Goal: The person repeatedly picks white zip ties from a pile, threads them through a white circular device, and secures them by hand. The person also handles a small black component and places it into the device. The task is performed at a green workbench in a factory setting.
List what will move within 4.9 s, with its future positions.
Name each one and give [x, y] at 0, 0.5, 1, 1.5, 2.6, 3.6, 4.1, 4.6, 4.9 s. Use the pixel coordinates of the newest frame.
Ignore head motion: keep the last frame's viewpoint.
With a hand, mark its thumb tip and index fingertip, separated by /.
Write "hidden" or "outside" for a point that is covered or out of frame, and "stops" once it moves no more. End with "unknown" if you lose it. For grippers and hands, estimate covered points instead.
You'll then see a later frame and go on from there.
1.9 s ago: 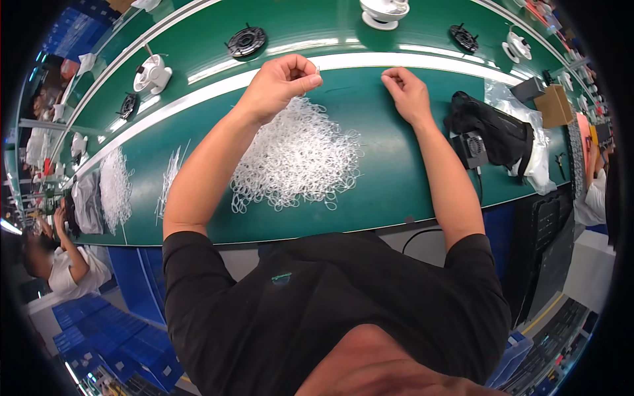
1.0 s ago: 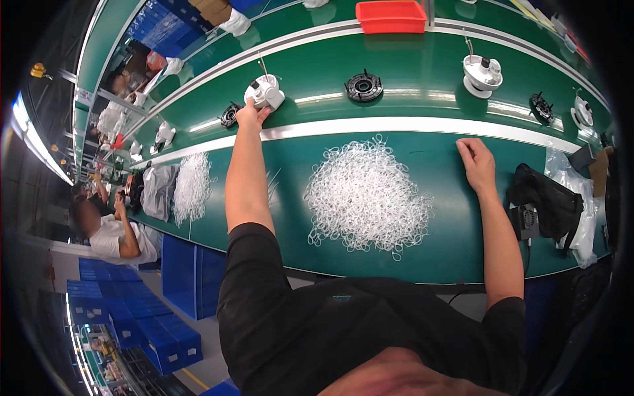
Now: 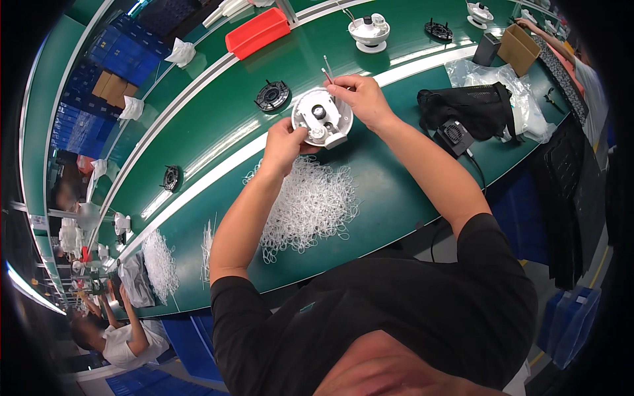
white circular device: [322, 117] [352, 117] [348, 117] [348, 120] [350, 121] [283, 77] [292, 65] stops
looped white zip tie: hidden hidden [321, 81] [340, 86] [344, 93] hidden hidden hidden hidden
left hand: [308, 128]/[313, 122] [319, 112]/[321, 118] [322, 83]/[318, 78] [340, 91]/[336, 88] [337, 100]/[336, 98] [267, 85]/[272, 88] [336, 155]/[329, 150] [344, 175]/[340, 166] [342, 168]/[336, 163]
right hand: [329, 88]/[326, 85] [349, 83]/[345, 85] [345, 89]/[344, 91] [345, 88]/[342, 90] [352, 101]/[351, 95] [358, 92]/[359, 92] [355, 99]/[354, 97] stops

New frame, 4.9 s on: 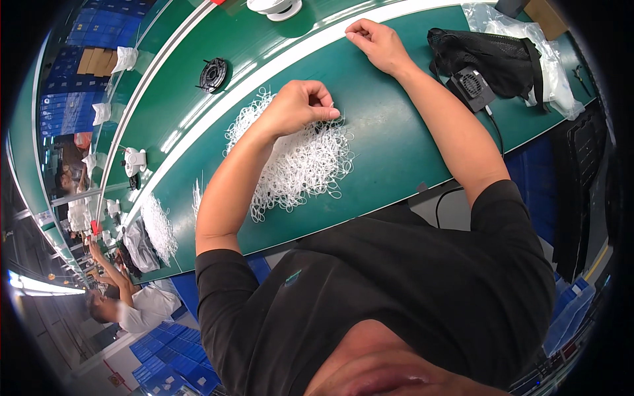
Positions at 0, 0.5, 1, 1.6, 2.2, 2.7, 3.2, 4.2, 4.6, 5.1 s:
white circular device: [134, 161] [134, 161] [134, 161] [139, 149] [243, 63] [348, 65] [358, 68] [349, 72] stops
looped white zip tie: [340, 117] [244, 96] hidden hidden hidden hidden hidden [340, 30] [341, 26] [340, 33]
left hand: [334, 115]/[326, 110] [234, 101]/[237, 95] [142, 163]/[149, 159] [144, 154]/[147, 152] [242, 85]/[250, 78] [330, 81]/[335, 80] [325, 70]/[329, 73] [336, 35]/[334, 29] [340, 33]/[338, 30] [345, 40]/[337, 41]
right hand: [349, 34]/[350, 33] [360, 33]/[360, 31] [363, 35]/[363, 34] [361, 41]/[360, 38] [284, 52]/[280, 20] [367, 31]/[367, 32] [366, 30]/[352, 25] [347, 31]/[346, 34] [348, 30]/[343, 31] [346, 33]/[343, 30]

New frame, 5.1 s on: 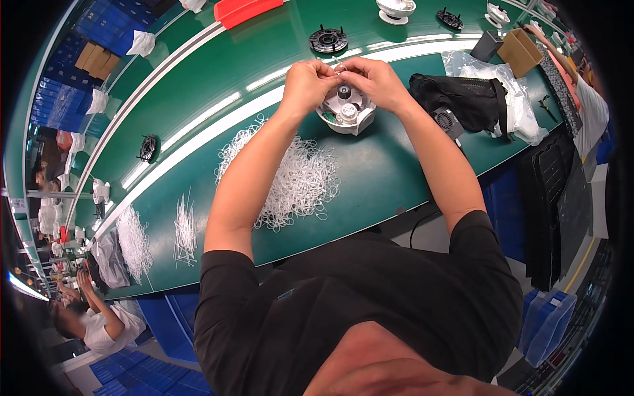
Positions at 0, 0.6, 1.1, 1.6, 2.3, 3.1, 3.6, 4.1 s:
white circular device: [346, 106] [349, 109] [349, 110] [333, 82] [272, 41] stops
looped white zip tie: hidden hidden hidden hidden [290, 131] [282, 111] hidden hidden
left hand: [341, 79]/[333, 79] [331, 87]/[333, 83] [327, 82]/[323, 79] [305, 76]/[309, 84] [287, 121]/[282, 116] [278, 118]/[274, 116] [149, 148]/[152, 148] [111, 185]/[122, 185]
right hand: [343, 73]/[340, 70] [355, 72]/[351, 74] [354, 89]/[352, 83] [363, 71]/[362, 67] [350, 85]/[349, 80] [360, 86]/[359, 84] [362, 86]/[361, 83] [363, 89]/[363, 88]

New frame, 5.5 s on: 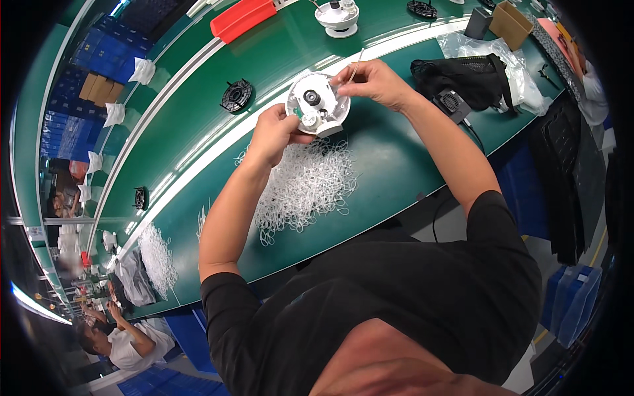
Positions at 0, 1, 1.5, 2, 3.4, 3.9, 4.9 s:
white circular device: [317, 103] [348, 85] [351, 83] [346, 86] [342, 93] [231, 81] [219, 100]
looped white zip tie: hidden [321, 62] [336, 64] [337, 62] hidden hidden hidden
left hand: [297, 120]/[305, 113] [319, 62]/[316, 58] [334, 68]/[333, 63] [335, 73]/[334, 72] [319, 86]/[318, 92] [219, 87]/[225, 91] [205, 251]/[203, 251]
right hand: [339, 89]/[331, 79] [344, 66]/[338, 67] [344, 66]/[338, 68] [343, 62]/[339, 62] [363, 49]/[356, 56] [353, 65]/[353, 67] [366, 57]/[367, 55]

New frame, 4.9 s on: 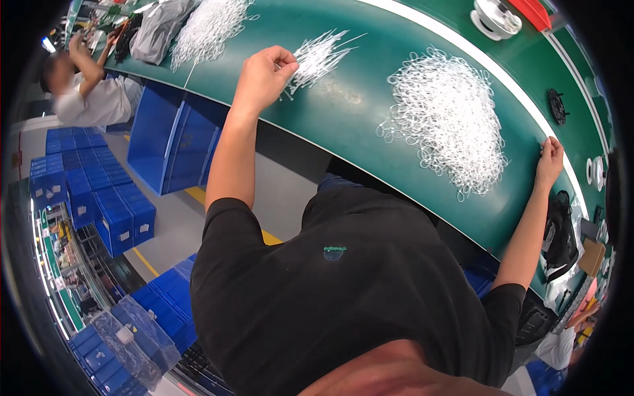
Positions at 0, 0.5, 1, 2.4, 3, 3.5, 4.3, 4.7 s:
white zip tie: hidden [290, 94] [305, 91] [451, 79] [451, 84] [457, 87] hidden hidden
left hand: [294, 65]/[290, 62] [286, 103]/[287, 98] [303, 97]/[302, 95] [444, 77]/[442, 74] [445, 80]/[446, 76] [445, 91]/[450, 87] [283, 96]/[277, 94] [279, 96]/[275, 95]
right hand: [548, 139]/[548, 137] [551, 140]/[552, 138] [548, 137]/[547, 136] [455, 90]/[461, 84] [458, 95]/[458, 90] [458, 94]/[469, 84] [465, 96]/[467, 92] [460, 97]/[463, 95]

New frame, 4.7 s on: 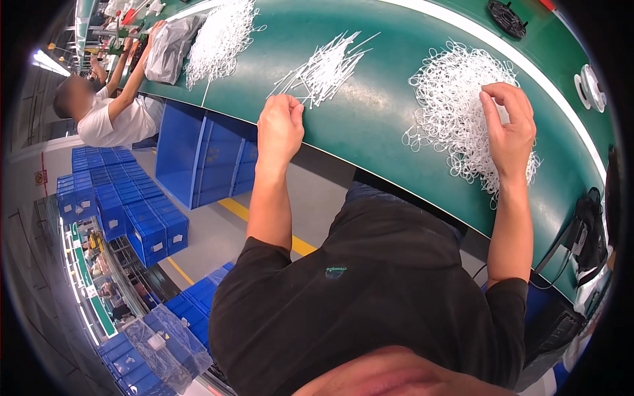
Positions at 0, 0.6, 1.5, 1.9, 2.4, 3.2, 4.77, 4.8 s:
white zip tie: [300, 100] [305, 62] [451, 102] [451, 103] [446, 99] hidden hidden hidden
left hand: [298, 107]/[294, 107] [298, 76]/[298, 76] [443, 90]/[442, 85] [446, 103]/[443, 96] [438, 93]/[436, 88] [405, 99]/[402, 93] [301, 106]/[302, 102] [301, 106]/[302, 102]
right hand: [487, 95]/[489, 93] [484, 96]/[493, 80] [458, 111]/[461, 107] [462, 106]/[469, 97] [457, 111]/[457, 104] [467, 105]/[470, 99] stops

